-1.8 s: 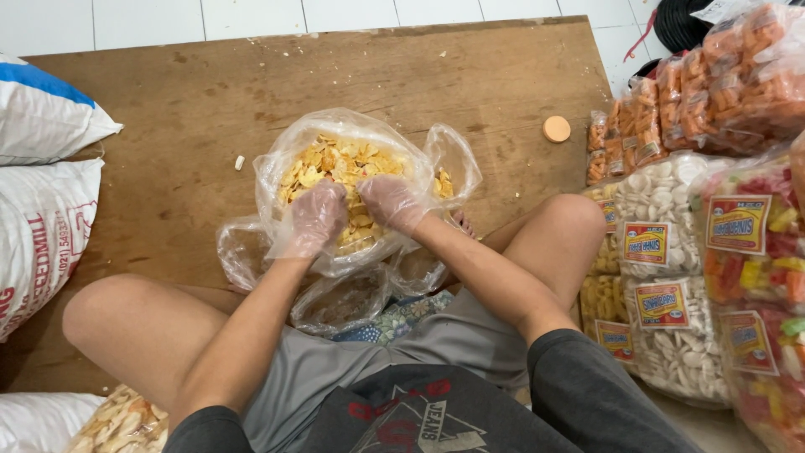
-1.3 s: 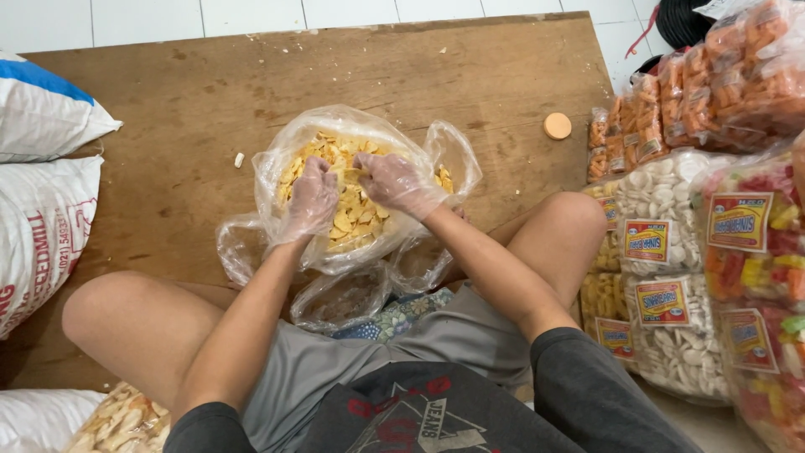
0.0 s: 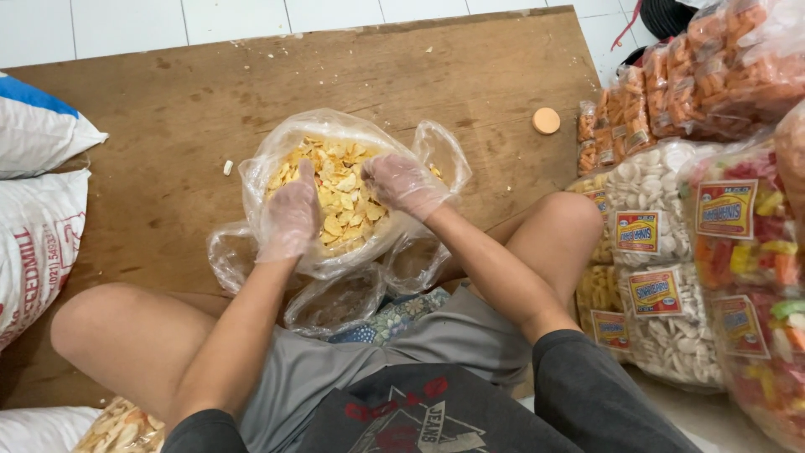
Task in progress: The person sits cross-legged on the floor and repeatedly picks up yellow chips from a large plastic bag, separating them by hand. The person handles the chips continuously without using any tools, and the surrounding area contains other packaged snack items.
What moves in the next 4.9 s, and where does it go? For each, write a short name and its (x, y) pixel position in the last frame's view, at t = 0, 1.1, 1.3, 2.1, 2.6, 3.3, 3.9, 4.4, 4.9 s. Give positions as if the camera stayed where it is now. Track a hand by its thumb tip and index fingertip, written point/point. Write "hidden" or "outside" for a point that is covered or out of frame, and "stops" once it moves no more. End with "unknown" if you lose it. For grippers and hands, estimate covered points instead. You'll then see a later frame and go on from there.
yellow chips: (342, 180) (463, 126) (471, 123) hidden hidden hidden hidden hidden hidden
yellow chips: hidden hidden hidden hidden hidden hidden hidden (356, 144) (417, 132)
left hand: (318, 200)/(316, 194) (452, 128)/(453, 123) (465, 127)/(463, 120) (408, 147)/(403, 139) (326, 210)/(326, 196) (332, 233)/(336, 227) (314, 194)/(312, 192) (311, 178)/(315, 167) (375, 142)/(374, 138)
right hand: (365, 186)/(366, 183) (471, 130)/(470, 136) (475, 128)/(474, 133) (422, 136)/(425, 141) (363, 198)/(370, 198) (367, 212)/(369, 212) (343, 189)/(348, 187) (356, 154)/(353, 141) (417, 135)/(423, 132)

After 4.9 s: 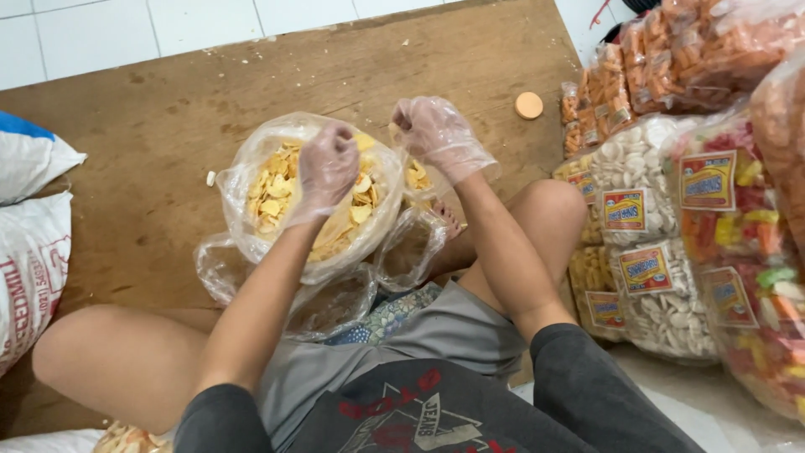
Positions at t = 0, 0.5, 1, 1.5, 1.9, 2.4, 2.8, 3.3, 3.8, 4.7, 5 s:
yellow chips: (395, 131) (429, 123) hidden hidden hidden hidden hidden hidden hidden hidden hidden
left hand: (353, 145)/(352, 141) (417, 118)/(414, 117) (440, 108)/(428, 117) (409, 111)/(408, 119) (319, 178)/(314, 170) (294, 236)/(284, 198) (289, 226)/(293, 214) (283, 220)/(293, 222) (255, 205)/(262, 195) (289, 193)/(294, 205) (283, 190)/(286, 203)
right hand: (395, 135)/(401, 131) (445, 121)/(444, 126) (448, 119)/(446, 125) (444, 116)/(439, 123) (374, 164)/(375, 167) (322, 215)/(326, 196) (324, 209)/(328, 205) (331, 207)/(335, 208) (330, 180)/(316, 179) (301, 167)/(304, 163) (299, 175)/(294, 166)

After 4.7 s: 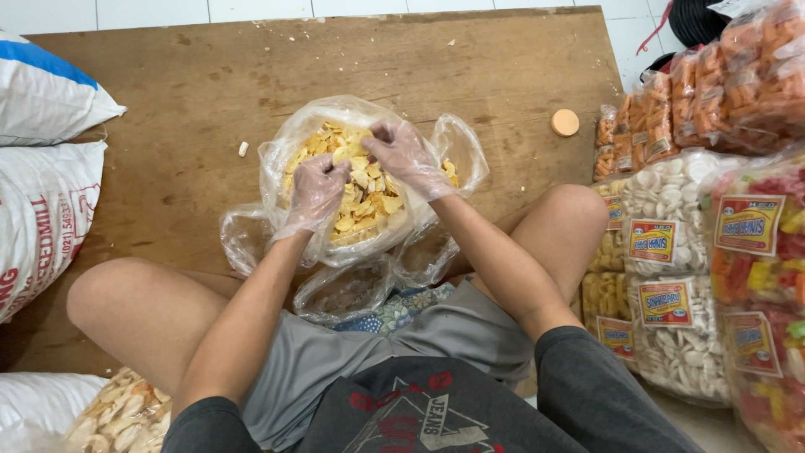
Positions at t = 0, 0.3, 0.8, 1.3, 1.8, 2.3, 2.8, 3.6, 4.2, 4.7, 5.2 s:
yellow chips: (342, 156) (335, 153) (346, 155) (389, 148) (475, 121) hidden hidden hidden hidden hidden hidden
left hand: (344, 167)/(347, 180) (338, 164)/(339, 177) (350, 164)/(351, 179) (380, 167)/(379, 177) (469, 126)/(471, 116) (484, 129)/(479, 135) (465, 125)/(459, 129) (341, 208)/(348, 197) (345, 205)/(344, 213) (343, 208)/(345, 212) (338, 190)/(346, 190)
right hand: (362, 143)/(364, 140) (358, 151)/(353, 142) (356, 164)/(355, 154) (400, 153)/(400, 149) (481, 134)/(484, 134) (489, 133)/(491, 133) (488, 129)/(490, 130) (370, 200)/(373, 197) (375, 205)/(379, 207) (373, 204)/(379, 207) (364, 185)/(366, 185)

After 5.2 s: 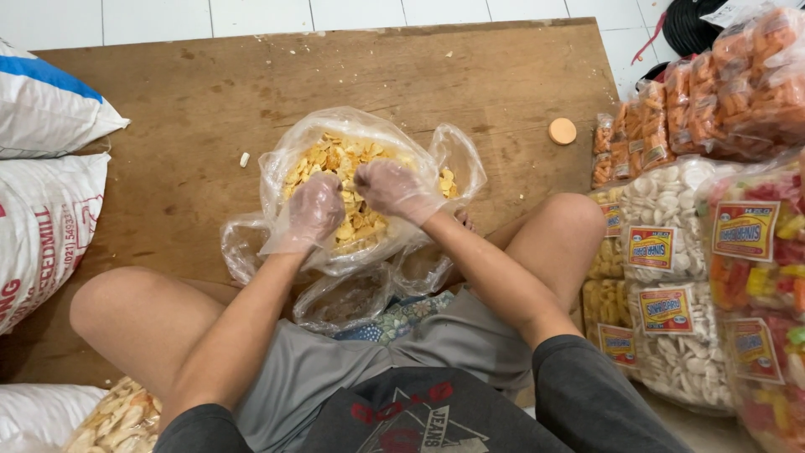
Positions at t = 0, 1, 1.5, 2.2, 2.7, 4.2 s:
yellow chips: hidden (352, 166) (454, 129) hidden hidden hidden
left hand: (332, 200)/(341, 200) (358, 171)/(355, 173) (443, 137)/(442, 135) (484, 124)/(484, 126) (446, 129)/(443, 129) (337, 229)/(334, 232)
right hand: (358, 195)/(360, 195) (368, 170)/(368, 161) (464, 137)/(461, 132) (488, 131)/(491, 129) (461, 124)/(467, 125) (366, 228)/(371, 225)

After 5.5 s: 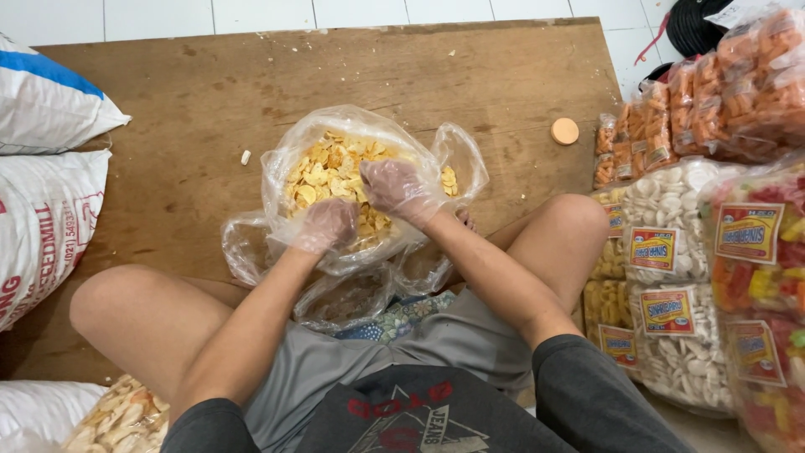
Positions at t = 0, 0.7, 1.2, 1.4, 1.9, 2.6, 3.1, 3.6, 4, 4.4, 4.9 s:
left hand: (345, 224)/(345, 229) (387, 187)/(393, 184) (486, 137)/(486, 139) (493, 136)/(493, 142) (483, 127)/(478, 140) (351, 210)/(351, 202) (349, 238)/(350, 238) (346, 232)/(349, 239) (350, 237)/(350, 244) (348, 230)/(350, 239) (356, 214)/(356, 205)
right hand: (366, 185)/(371, 184) (424, 165)/(424, 166) (504, 131)/(508, 136) (507, 133)/(514, 136) (508, 127)/(508, 128) (376, 211)/(381, 199) (367, 247)/(375, 233) (374, 232)/(376, 232) (371, 236)/(375, 228) (369, 233)/(372, 224) (366, 202)/(379, 199)

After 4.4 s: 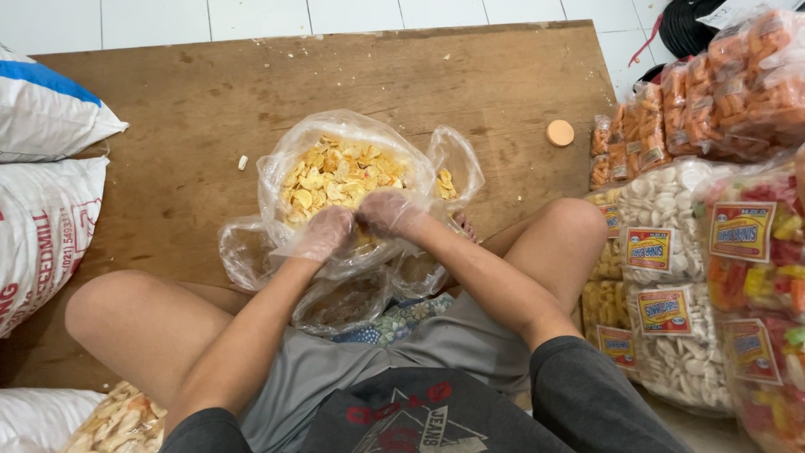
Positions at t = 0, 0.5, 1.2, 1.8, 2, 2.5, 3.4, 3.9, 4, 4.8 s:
yellow chips: hidden (361, 195) (467, 149) (503, 135) (503, 138) hidden hidden hidden hidden hidden
left hand: (350, 230)/(352, 240) (358, 214)/(358, 206) (458, 151)/(461, 145) (494, 135)/(499, 128) (492, 134)/(499, 128) (461, 133)/(472, 133) (337, 229)/(337, 233) (330, 224)/(332, 236) (336, 226)/(339, 237) (342, 228)/(348, 231)
right hand: (371, 233)/(374, 224) (367, 202)/(380, 199) (478, 146)/(485, 148) (519, 133)/(520, 137) (520, 131)/(519, 138) (510, 136)/(505, 140) (375, 221)/(377, 220) (380, 216)/(382, 217) (381, 218)/(382, 219) (375, 214)/(376, 212)

